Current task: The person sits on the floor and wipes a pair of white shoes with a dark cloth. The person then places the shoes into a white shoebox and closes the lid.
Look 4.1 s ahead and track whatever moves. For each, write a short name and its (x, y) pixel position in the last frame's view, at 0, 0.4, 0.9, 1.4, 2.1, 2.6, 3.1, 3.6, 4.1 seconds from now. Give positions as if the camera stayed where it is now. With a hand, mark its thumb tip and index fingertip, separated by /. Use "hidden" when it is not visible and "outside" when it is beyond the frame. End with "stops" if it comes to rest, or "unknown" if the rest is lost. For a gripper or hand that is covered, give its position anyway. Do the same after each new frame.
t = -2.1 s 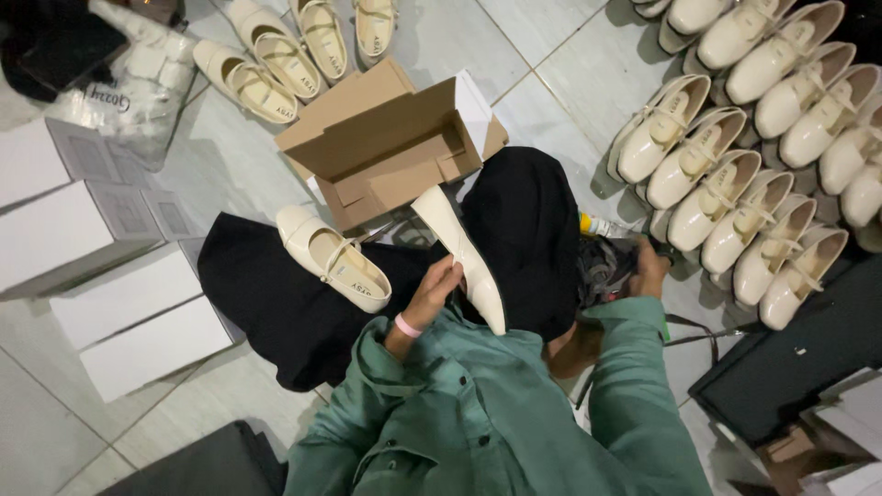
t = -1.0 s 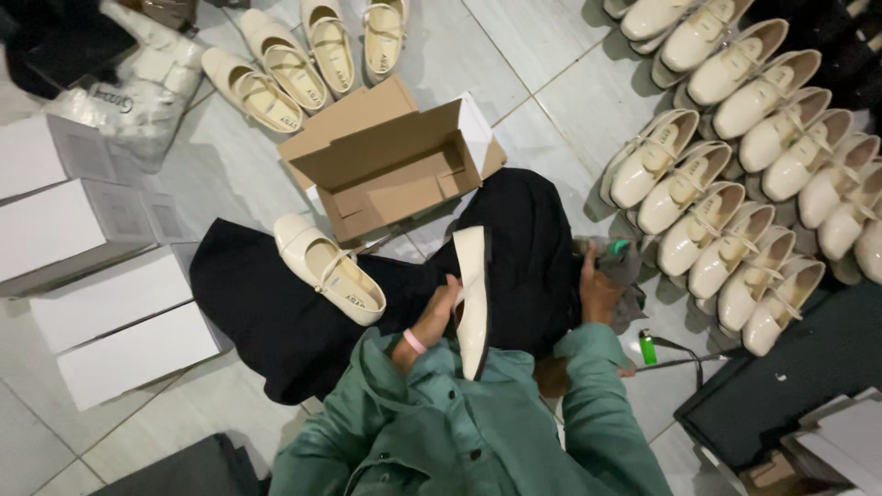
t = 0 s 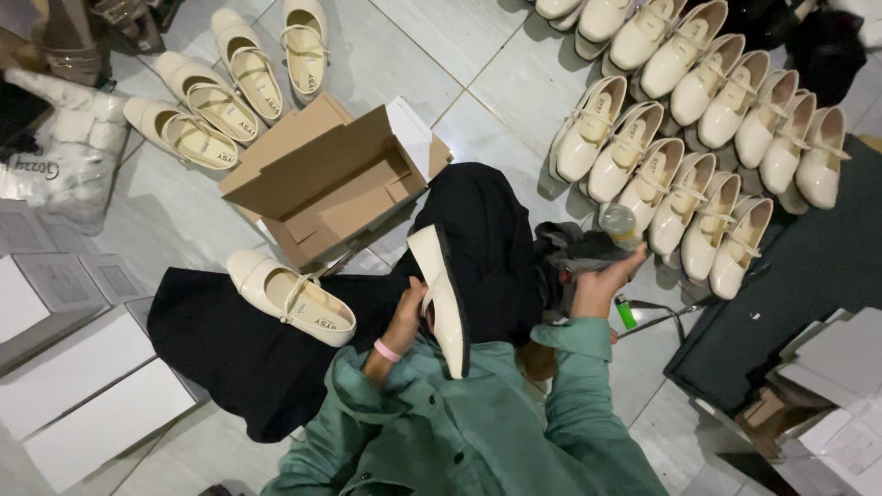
dark gray cloth: (576, 255) (589, 206) (563, 253) (532, 272) (524, 291) (528, 270) (523, 278) (526, 269) (528, 282)
clear plastic bottle with green cap: (619, 225) (561, 177) (502, 185) stops
left hand: (413, 279)/(440, 310) (417, 278)/(443, 299) (443, 272)/(446, 282) (432, 273)/(446, 279) (429, 284)/(448, 284) (430, 284)/(444, 290) (437, 289)/(447, 297) stops
right hand: (647, 243)/(628, 225) (589, 167)/(600, 175) (529, 236)/(539, 238) (472, 301)/(491, 294) (497, 371)/(504, 352) (480, 288)/(469, 278) (469, 313)/(463, 294) (485, 294)/(499, 285) (495, 321)/(489, 305)

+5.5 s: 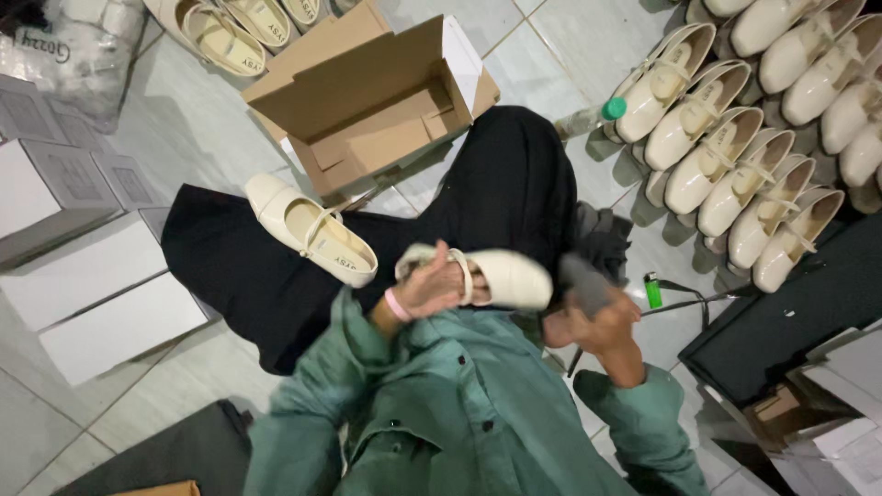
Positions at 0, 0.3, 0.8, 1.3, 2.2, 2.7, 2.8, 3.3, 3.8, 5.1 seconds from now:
cream Mary Jane shoe: (480, 278) (503, 247) (490, 236) (492, 239) (460, 256) (470, 244) (471, 244) (466, 241) (470, 245) (430, 213)
dark gray cloth: (593, 262) (578, 253) (571, 246) (568, 247) (564, 248) (576, 239) (581, 240) (596, 249) (592, 242) (595, 231)
left hand: (445, 243)/(488, 277) (411, 248)/(506, 218) (394, 241)/(495, 209) (405, 261)/(497, 215) (508, 315)/(496, 235) (440, 295)/(482, 227) (420, 278)/(478, 225) (402, 271)/(465, 231) (388, 252)/(464, 245) (340, 220)/(415, 189)
right hand: (569, 303)/(567, 287) (555, 252)/(557, 239) (544, 276)/(558, 255) (537, 270)/(554, 244) (518, 257)/(528, 247) (531, 234)/(537, 223) (528, 236)/(534, 222) (534, 238)/(541, 240) (511, 242)/(541, 227) (573, 265)/(598, 265)

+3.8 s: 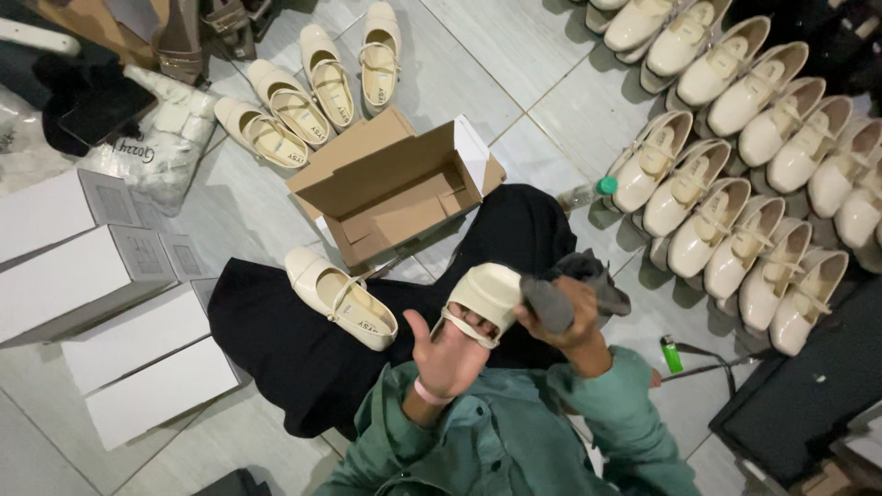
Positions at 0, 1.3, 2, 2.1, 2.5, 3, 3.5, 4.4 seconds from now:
cream Mary Jane shoe: (477, 303) (440, 274) (255, 318) (251, 324) (287, 371) (335, 327) (405, 361) (307, 348)
cream Mary Jane shoe: (340, 298) (340, 298) (340, 298) (340, 298) (322, 306) (283, 345) (280, 373) (293, 373)
dark gray cloth: (572, 292) (591, 291) (538, 331) stops
left hand: (402, 310)/(471, 303) (360, 280)/(427, 253) (174, 385)/(236, 309) (208, 382)/(244, 322) (342, 383)/(310, 366) (343, 277)/(372, 290) (365, 386)/(345, 353) (304, 396)/(244, 336)
right hand: (513, 300)/(541, 286) (578, 326)/(603, 327) (529, 290)/(525, 260) (457, 290)/(448, 277) (374, 312)/(358, 300) (370, 262)/(332, 264) (406, 296)/(383, 329) (356, 343)/(316, 286)

